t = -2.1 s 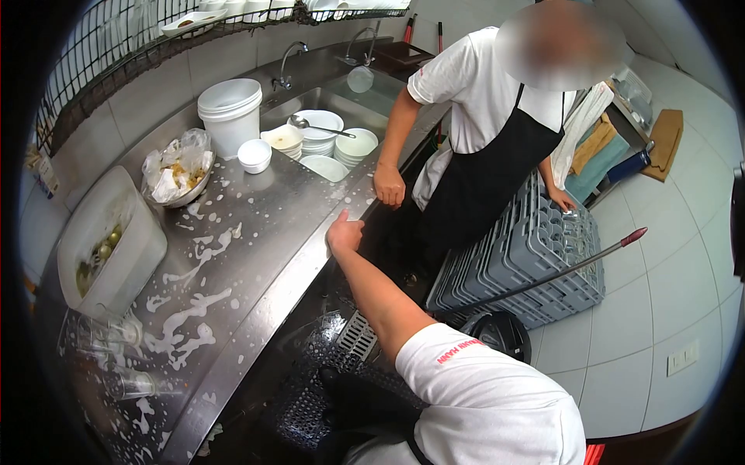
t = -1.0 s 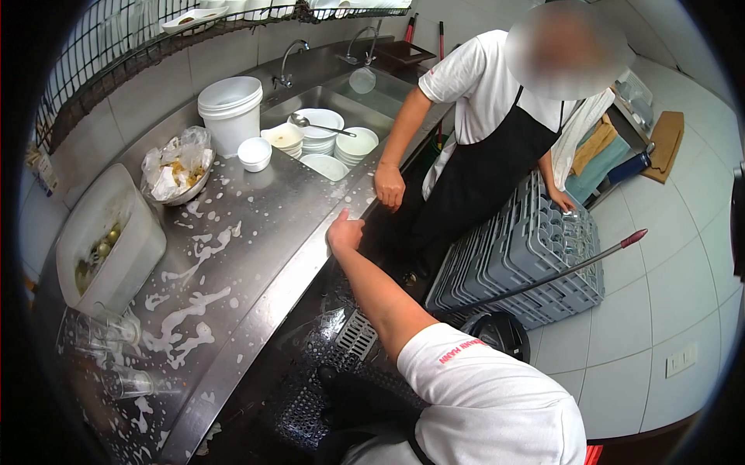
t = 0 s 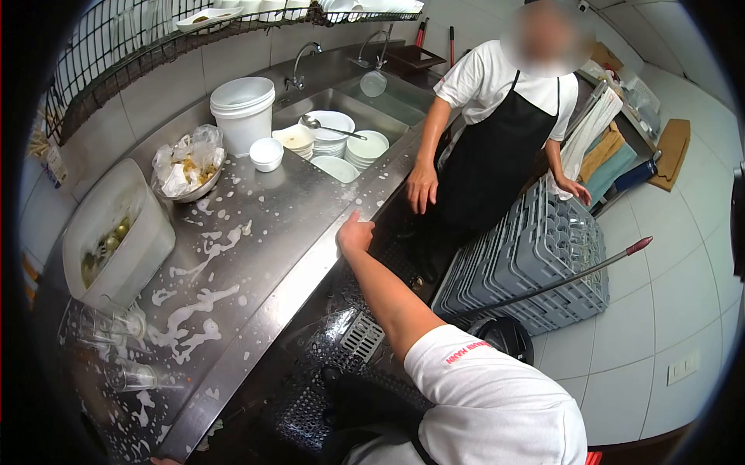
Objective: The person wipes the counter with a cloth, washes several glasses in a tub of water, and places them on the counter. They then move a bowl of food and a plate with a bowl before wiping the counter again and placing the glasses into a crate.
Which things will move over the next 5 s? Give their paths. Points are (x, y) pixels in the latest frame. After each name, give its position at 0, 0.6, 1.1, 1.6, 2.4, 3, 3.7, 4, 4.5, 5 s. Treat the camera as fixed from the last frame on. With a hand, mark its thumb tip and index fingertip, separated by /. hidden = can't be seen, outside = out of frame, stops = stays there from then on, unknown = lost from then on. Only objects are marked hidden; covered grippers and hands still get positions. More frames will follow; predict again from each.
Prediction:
left hand: (177, 459)/(166, 462) (174, 458)/(163, 460) (173, 458)/(161, 460) (172, 458)/(159, 460) (173, 461)/(159, 463) (167, 459)/(153, 462) (152, 450)/outside (161, 459)/outside unknown

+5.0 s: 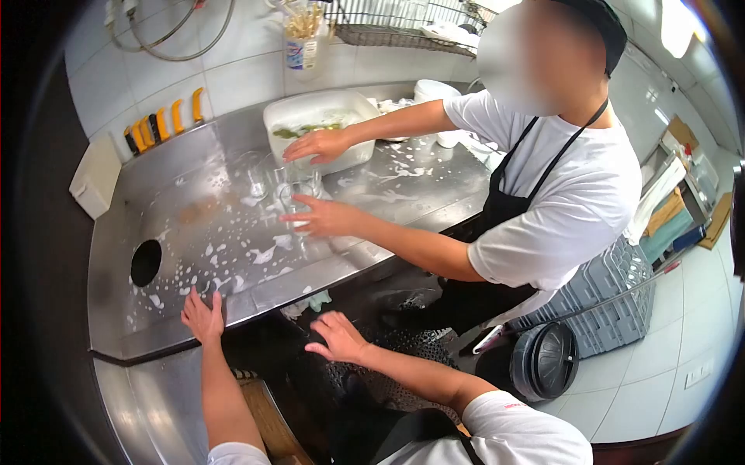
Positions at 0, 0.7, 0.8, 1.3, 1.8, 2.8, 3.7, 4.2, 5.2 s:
bunch of clear drinking glasses: (289, 195) (289, 195) (289, 195) (280, 195) (282, 193) (322, 194) (498, 122) (523, 113) (521, 141)
right hand: (310, 347)/(316, 327) (286, 336)/(272, 312) (281, 330)/(267, 304) (278, 311)/(262, 285) (278, 310)/(265, 285) (277, 311)/(267, 283) (282, 312)/(272, 281) stops

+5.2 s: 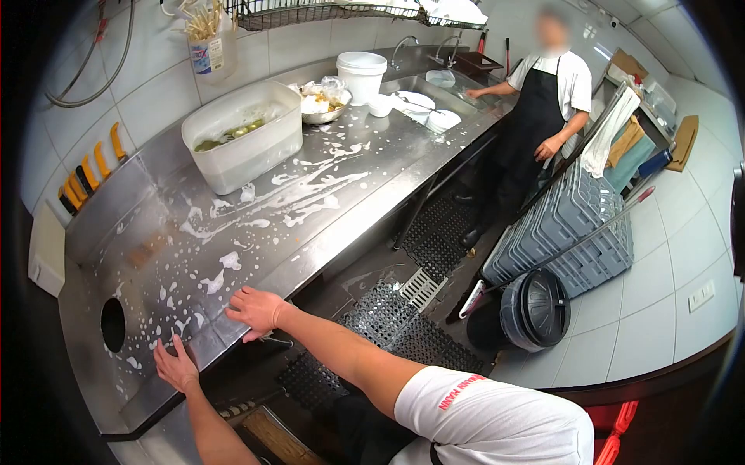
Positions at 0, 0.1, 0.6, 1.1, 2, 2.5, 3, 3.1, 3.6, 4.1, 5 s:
bunch of clear drinking glasses: (461, 93) (462, 92) (463, 87) (466, 78) (459, 99) (463, 85) (466, 71) (465, 72) (460, 72) (474, 70) (450, 54)

